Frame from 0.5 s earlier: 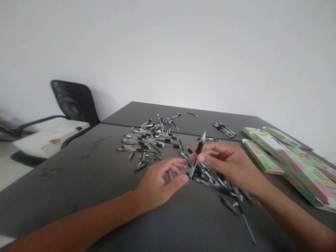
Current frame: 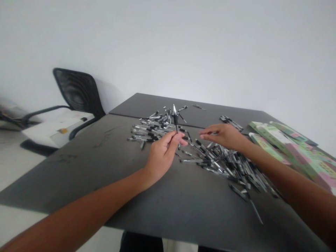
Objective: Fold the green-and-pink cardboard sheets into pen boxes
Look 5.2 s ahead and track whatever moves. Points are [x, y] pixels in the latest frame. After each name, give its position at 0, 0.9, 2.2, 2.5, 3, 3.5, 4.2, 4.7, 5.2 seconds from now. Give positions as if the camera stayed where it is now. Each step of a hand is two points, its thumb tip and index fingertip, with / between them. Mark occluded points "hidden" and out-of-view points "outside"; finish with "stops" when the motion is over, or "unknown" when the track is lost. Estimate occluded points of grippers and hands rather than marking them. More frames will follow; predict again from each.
clear pen with black grip: [176, 126] [171, 126] [200, 155] [200, 158] [202, 161] [206, 160] [207, 162] stops
clear pen cap: hidden [197, 149] [230, 145] [232, 149] [232, 154] [234, 153] [232, 156] [228, 159] [225, 158]
left hand: [180, 134]/[184, 137] [171, 131]/[176, 134] [196, 159]/[199, 160] [195, 161]/[200, 161] [197, 164]/[201, 165] [196, 164]/[201, 166] [199, 165]/[202, 165] [198, 166]/[201, 168] [199, 166]/[201, 168]
right hand: [200, 136]/[199, 135] [199, 150]/[196, 149] [237, 139]/[225, 140] [238, 143]/[227, 145] [234, 149]/[226, 152] [241, 146]/[232, 150] [238, 153]/[230, 155] [225, 159]/[219, 150] [224, 157]/[219, 150]

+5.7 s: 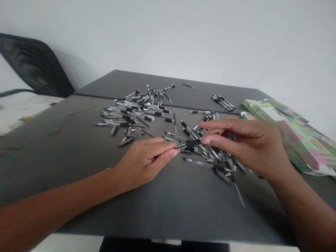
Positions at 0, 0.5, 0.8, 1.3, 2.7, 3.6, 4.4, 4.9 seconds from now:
clear pen with black grip: [182, 146] [184, 144] [210, 120] [249, 93] [233, 110] [265, 95] [244, 80] [229, 96]
clear pen cap: [205, 141] [209, 127] [233, 96] [240, 73] hidden [234, 79] [229, 80] hidden
left hand: [175, 150]/[178, 154] [174, 152]/[171, 171] [175, 153]/[181, 151] [165, 140]/[166, 161] [153, 136]/[147, 157] [145, 130]/[142, 139] [139, 130]/[142, 144] unknown
right hand: [202, 138]/[199, 125] [180, 156]/[174, 156] [202, 125]/[194, 127] [239, 102]/[231, 106] [221, 118]/[218, 115] [241, 104]/[238, 101] [236, 86]/[238, 86] [228, 101]/[230, 99]

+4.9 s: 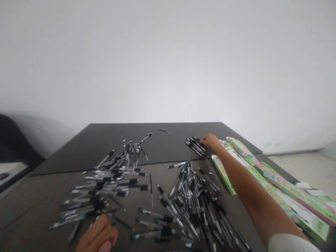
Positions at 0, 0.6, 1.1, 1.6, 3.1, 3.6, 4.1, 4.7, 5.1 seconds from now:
clear pen barrel with black grip: hidden hidden hidden hidden hidden hidden [86, 201] [78, 193] [109, 235]
thin black ink refill: hidden hidden hidden hidden hidden hidden [128, 179] [129, 179] [109, 244]
right hand: [200, 142]/[201, 139] [198, 139]/[200, 136] [213, 142]/[215, 131] [183, 181]/[184, 171] [124, 191]/[128, 185] [130, 182]/[133, 174] [131, 181]/[133, 173] [135, 183]/[136, 180] outside/[106, 248]

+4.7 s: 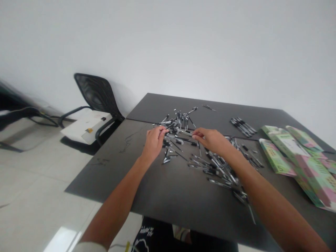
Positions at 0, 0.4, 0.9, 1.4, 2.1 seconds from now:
clear pen barrel with black grip: [164, 131] [187, 155] [193, 159] [190, 164] [194, 174]
thin black ink refill: [189, 134] [191, 157] [199, 145] [228, 147] [229, 154]
left hand: [165, 130]/[167, 130] [187, 152]/[187, 151] [195, 155]/[193, 159] [192, 156]/[194, 176] [195, 166]/[186, 184]
right hand: [194, 137]/[193, 136] [191, 161]/[190, 158] [197, 150]/[190, 147] [234, 141]/[223, 140] [223, 152]/[215, 156]

